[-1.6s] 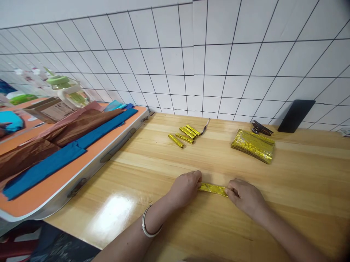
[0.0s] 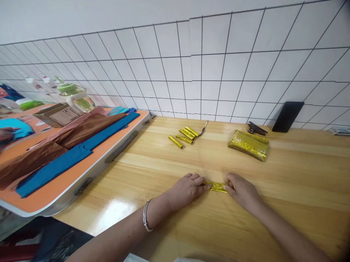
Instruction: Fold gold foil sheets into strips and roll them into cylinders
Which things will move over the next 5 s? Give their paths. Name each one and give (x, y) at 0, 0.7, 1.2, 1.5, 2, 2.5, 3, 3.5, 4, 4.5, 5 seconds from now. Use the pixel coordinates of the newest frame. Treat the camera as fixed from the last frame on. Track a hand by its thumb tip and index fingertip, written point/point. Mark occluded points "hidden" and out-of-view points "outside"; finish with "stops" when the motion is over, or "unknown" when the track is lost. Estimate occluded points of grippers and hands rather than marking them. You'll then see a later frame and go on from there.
left hand: (204, 192)/(213, 187) (215, 220)/(216, 189) (213, 223)/(215, 189) (203, 216)/(207, 190) (203, 211)/(207, 190) (195, 201)/(203, 191) (204, 203)/(208, 191) (202, 215)/(205, 187) (202, 211)/(203, 186) (203, 184)/(199, 186) (201, 184)/(199, 183)
right hand: (227, 186)/(228, 186) (231, 185)/(226, 183) (210, 217)/(209, 189) (225, 213)/(220, 192) (217, 208)/(215, 189) (225, 209)/(225, 193) (204, 210)/(204, 186) (210, 213)/(213, 188) (222, 213)/(222, 190) (225, 192)/(222, 189) (225, 190)/(222, 181)

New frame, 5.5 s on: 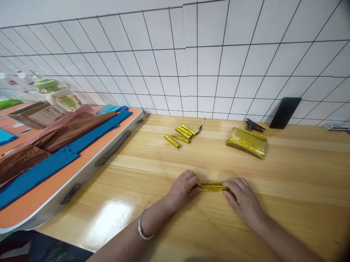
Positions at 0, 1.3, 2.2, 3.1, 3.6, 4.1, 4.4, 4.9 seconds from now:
left hand: (201, 187)/(199, 188) (191, 193)/(196, 192) (196, 189)/(197, 189) (195, 188)/(195, 190) (195, 189)/(195, 191) (194, 189)/(195, 191) (194, 189)/(195, 192) (195, 193)/(204, 189)
right hand: (227, 190)/(223, 186) (227, 194)/(223, 195) (225, 190)/(224, 194) (225, 189)/(226, 194) stops

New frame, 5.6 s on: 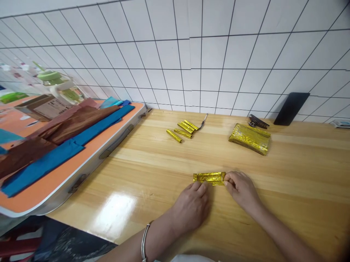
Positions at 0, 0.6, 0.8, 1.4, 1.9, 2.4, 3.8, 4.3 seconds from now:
left hand: (209, 203)/(213, 191) (215, 205)/(214, 191) (217, 208)/(216, 190) (219, 211)/(216, 195) (211, 219)/(213, 195) (211, 224)/(209, 203) (204, 209)/(205, 189) (200, 206)/(203, 188)
right hand: (227, 182)/(227, 184) (229, 183)/(227, 182) (230, 182)/(227, 181) (229, 190)/(223, 185) (221, 204)/(210, 188) (223, 204)/(211, 188) (233, 197)/(221, 186) (234, 197)/(223, 186)

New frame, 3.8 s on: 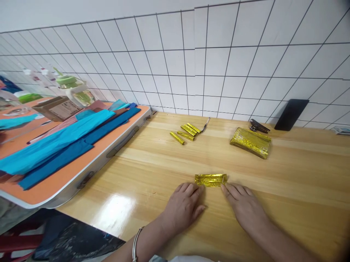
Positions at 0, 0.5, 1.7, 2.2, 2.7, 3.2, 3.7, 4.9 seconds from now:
left hand: (205, 208)/(206, 188) (201, 205)/(204, 188) (205, 207)/(204, 186) (198, 196)/(204, 187) (197, 195)/(205, 186) (209, 201)/(211, 185) (202, 203)/(204, 185) (198, 193)/(203, 185)
right hand: (233, 198)/(222, 187) (234, 198)/(223, 187) (242, 198)/(227, 184) (243, 196)/(227, 185) (243, 196)/(227, 184) (214, 203)/(213, 183) (230, 196)/(223, 185) (227, 193)/(226, 183)

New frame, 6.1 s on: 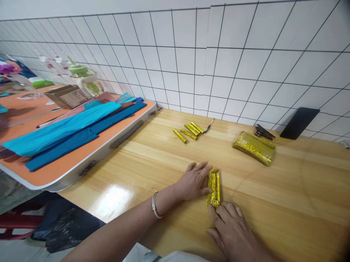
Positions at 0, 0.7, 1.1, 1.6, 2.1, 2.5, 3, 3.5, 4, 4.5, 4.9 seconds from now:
left hand: (211, 193)/(214, 168) (213, 190)/(222, 181) (213, 192)/(224, 177) (196, 202)/(203, 186) (197, 197)/(202, 191) (199, 193)/(202, 189) (198, 193)/(202, 189) (199, 188)/(201, 189) (198, 189)/(199, 190) (197, 183)/(197, 188) (196, 184)/(196, 186)
right hand: (209, 228)/(207, 208) (235, 185)/(228, 177) (232, 183)/(222, 178) (229, 190)/(224, 183) (231, 191)/(223, 184) (231, 190)/(224, 183) (231, 191)/(226, 188) (231, 189)/(227, 187) (230, 189)/(228, 191) stops

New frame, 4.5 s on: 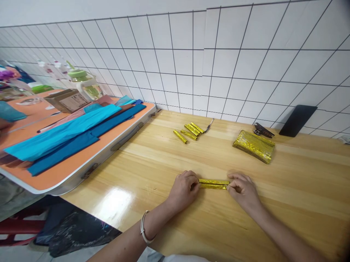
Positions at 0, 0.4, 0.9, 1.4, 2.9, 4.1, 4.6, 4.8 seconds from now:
left hand: (198, 183)/(199, 187) (198, 183)/(198, 186) (197, 185)/(197, 187) (196, 186)/(196, 185) (201, 187)/(206, 183) (200, 191)/(209, 181) (200, 183)/(205, 179) (200, 184)/(205, 180)
right hand: (231, 187)/(231, 191) (230, 187)/(231, 190) (230, 188)/(232, 190) (229, 188)/(232, 188) (230, 187)/(224, 181) (230, 189)/(222, 181) stops

